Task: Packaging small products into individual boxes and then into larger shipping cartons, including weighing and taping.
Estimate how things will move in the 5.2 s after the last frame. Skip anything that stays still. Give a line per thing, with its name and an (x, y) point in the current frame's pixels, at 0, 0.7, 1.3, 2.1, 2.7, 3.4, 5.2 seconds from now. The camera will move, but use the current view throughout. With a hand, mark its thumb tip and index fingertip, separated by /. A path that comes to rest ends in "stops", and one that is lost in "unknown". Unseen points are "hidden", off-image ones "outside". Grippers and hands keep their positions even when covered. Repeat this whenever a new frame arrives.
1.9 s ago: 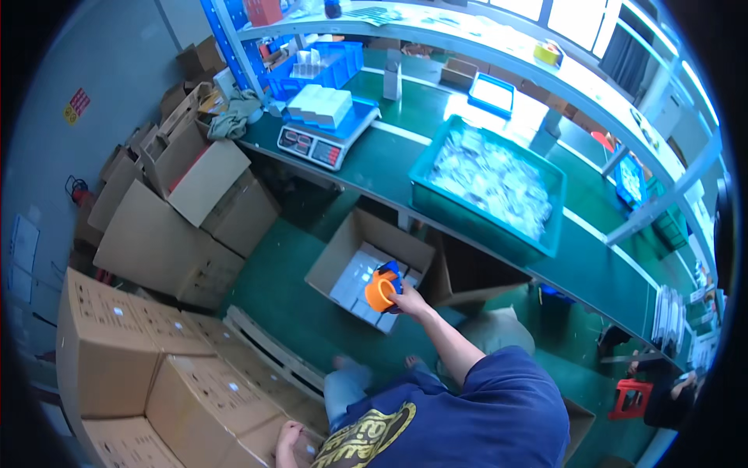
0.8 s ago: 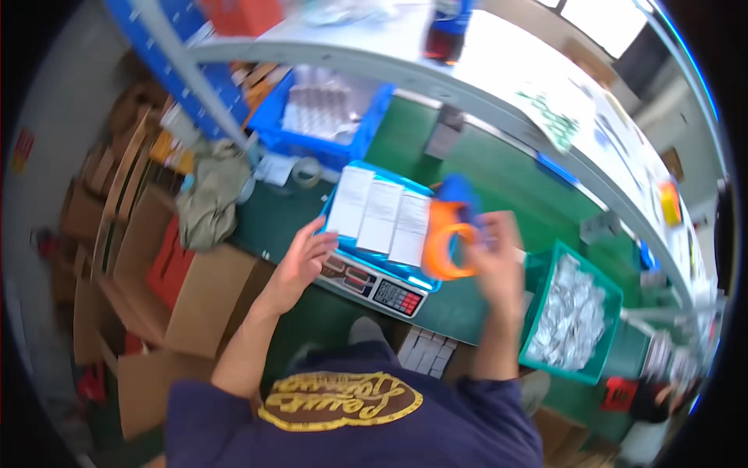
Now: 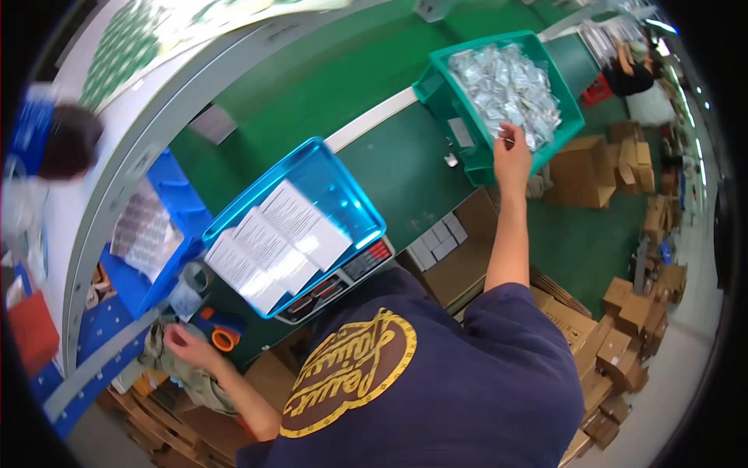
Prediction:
small white product box: (214, 123) (245, 116) (341, 212) (406, 333) (407, 330) (377, 333) (362, 220)
small white product box: (434, 8) (434, 8) (434, 8) (434, 8) (434, 8) (434, 8) (380, 53)
clear plastic accessory packet: hidden (515, 147) (388, 195) (389, 287) hidden hidden hidden
left hand: (178, 322)/(170, 321) (238, 138)/(226, 107) (350, 209)/(310, 149) (397, 324)/(373, 282) (410, 319)/(374, 283) (375, 313)/(330, 274) (380, 54)/(390, 26)
right hand: (498, 138)/(502, 127) (524, 155)/(527, 132) (382, 227)/(402, 210) (404, 312)/(406, 285) (412, 306)/(385, 294) (376, 319)/(339, 296) (518, 150)/(526, 135)

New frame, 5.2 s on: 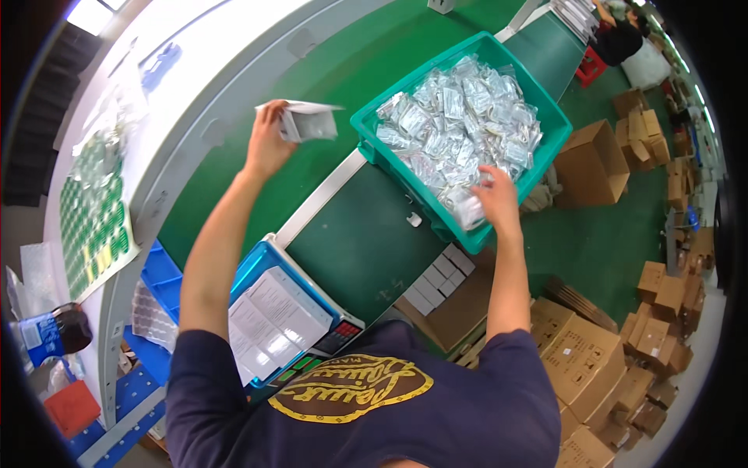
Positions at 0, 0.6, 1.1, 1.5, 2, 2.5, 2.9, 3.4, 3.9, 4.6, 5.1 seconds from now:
small white product box: (306, 122) (266, 316) (253, 359) (239, 371) (229, 392) (240, 413) (240, 421) (303, 426) (306, 426) (236, 356) (236, 356)
clear plastic accessory packet: (467, 208) (263, 423) (227, 454) (229, 436) (255, 457) (257, 427) hidden hidden hidden hidden hidden
left hand: (293, 136)/(288, 104) (285, 336)/(207, 335) (271, 379)/(205, 384) (272, 385)/(202, 372) (258, 386)/(192, 394) (274, 401)/(213, 420) (282, 404)/(210, 433) (294, 420)/(270, 395) (298, 421)/(260, 401) (194, 335)/(180, 323) (192, 399)/(191, 391)
right hand: (475, 188)/(482, 167) (262, 399)/(282, 426) (226, 449)/(244, 466) (238, 436)/(226, 435) outside (269, 445)/(237, 441) (262, 428)/(237, 431) (292, 410)/(275, 394) (295, 415)/(271, 407) (228, 301)/(223, 285) (372, 225)/(368, 232)

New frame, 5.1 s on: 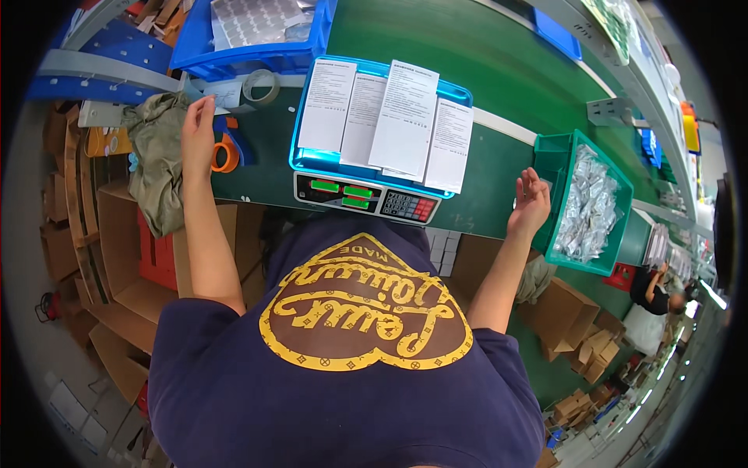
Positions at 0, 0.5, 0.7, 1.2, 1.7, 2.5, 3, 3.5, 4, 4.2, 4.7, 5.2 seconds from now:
small white product box: (449, 145) (449, 145) (449, 145) (451, 146) (454, 146) (502, 333) (451, 282) (396, 258) stops
small white product box: (404, 119) (404, 119) (404, 119) (270, 106) (287, 106) (437, 267) (439, 210) (405, 194) (407, 196) (407, 196) (407, 196) hidden
row of three white product boxes: (362, 119) (362, 119) (362, 119) (362, 119) (374, 126) (468, 297) (443, 245) (399, 226) (400, 227) (412, 237) stops
left hand: (207, 101)/(212, 96) (222, 93)/(225, 88) (315, 88)/(305, 77) (265, 114)/(248, 77) (301, 71)/(295, 88) (417, 267)/(414, 231) (438, 201)/(432, 187) (407, 191)/(403, 188) (408, 214)/(407, 205) (428, 223)/(425, 221) (452, 212)/(448, 209) (527, 51)/(516, 16)
right hand: (534, 185)/(533, 184) (530, 170)/(530, 163) (488, 138)/(488, 125) (449, 141)/(482, 126) (437, 132)/(451, 137) (507, 342)/(511, 332) (453, 286)/(455, 287) (403, 258)/(397, 259) (401, 228)/(400, 227) (407, 255)/(410, 249) (538, 252)/(539, 247) (542, 203)/(551, 201)

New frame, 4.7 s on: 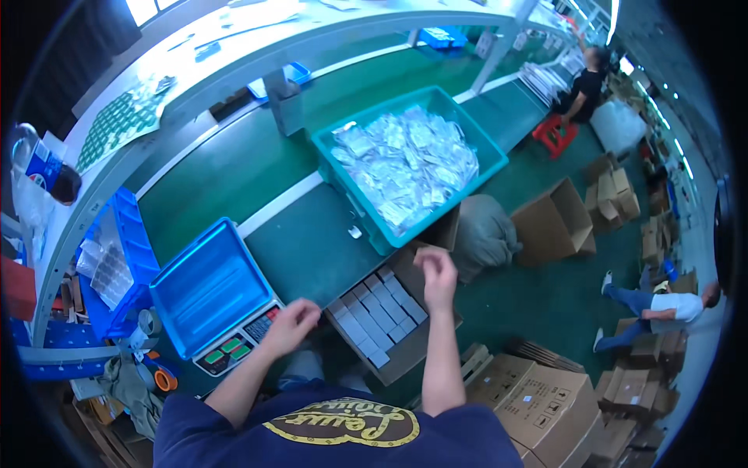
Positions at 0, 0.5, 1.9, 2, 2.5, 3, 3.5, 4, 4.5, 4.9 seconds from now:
small white product box: (285, 105) (285, 105) (249, 424) (240, 419) (188, 406) (196, 354) (180, 312) (164, 306) stops
clear plastic accessory packet: hidden (397, 205) (230, 393) (217, 381) hidden hidden hidden hidden hidden hidden
left hand: (316, 315)/(316, 314) (283, 126)/(257, 110) (247, 421)/(227, 395) (230, 409)/(215, 385) (187, 402)/(170, 368) (172, 335)/(164, 318) (186, 320)/(164, 297) (182, 299)/(174, 284) (290, 337)/(296, 336) (378, 378)/(376, 365)
right hand: (426, 258)/(422, 253) (399, 215)/(408, 203) (246, 408)/(225, 384) (234, 400)/(220, 383) (179, 387)/(169, 372) (174, 318)/(178, 309) (221, 263)/(218, 248) (381, 203)/(387, 192) (379, 337)/(372, 340) (426, 401)/(430, 395)

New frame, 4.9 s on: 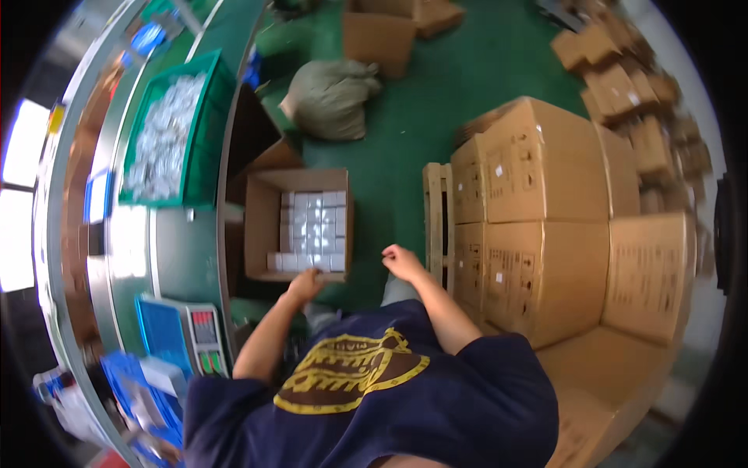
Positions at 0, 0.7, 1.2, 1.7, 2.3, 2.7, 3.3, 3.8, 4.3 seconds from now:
small white product box: hidden hidden hidden (163, 22) (163, 22) (165, 33) outside outside (167, 38)
clear plastic accessory packet: hidden hidden hidden hidden hidden (206, 57) outside hidden hidden
left hand: (326, 280)/(319, 271) (311, 225)/(310, 231) (342, 65)/(338, 69) (179, 76)/(186, 80) (170, 43)/(149, 62) (176, 45)/(162, 49) (229, 0)/outside (247, 16)/(229, 21) (203, 55)/(169, 78)
right hand: (385, 260)/(386, 251) (416, 172)/(414, 170) (439, 115)/(439, 118) (212, 66)/(206, 76) (297, 118)/(286, 121) (212, 51)/(210, 52) outside (241, 3)/(227, 15) (183, 47)/(179, 61)

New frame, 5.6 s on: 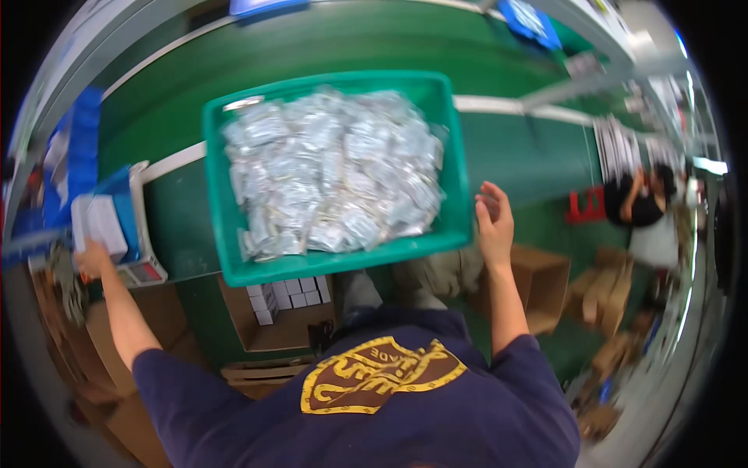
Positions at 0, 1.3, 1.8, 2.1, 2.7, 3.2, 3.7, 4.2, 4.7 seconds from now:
flattened brown shipping carton: hidden (430, 419) (430, 419) (430, 419) (431, 426) (431, 424) (433, 409) (464, 366) (476, 365)
right hand: (475, 204)/(477, 187) (455, 322)/(458, 319) (406, 398)/(406, 398) (427, 426)/(426, 426) (434, 431)/(437, 429) (423, 437)/(427, 437) (458, 425)/(454, 425) (493, 384)/(486, 382) (494, 386)/(493, 383)

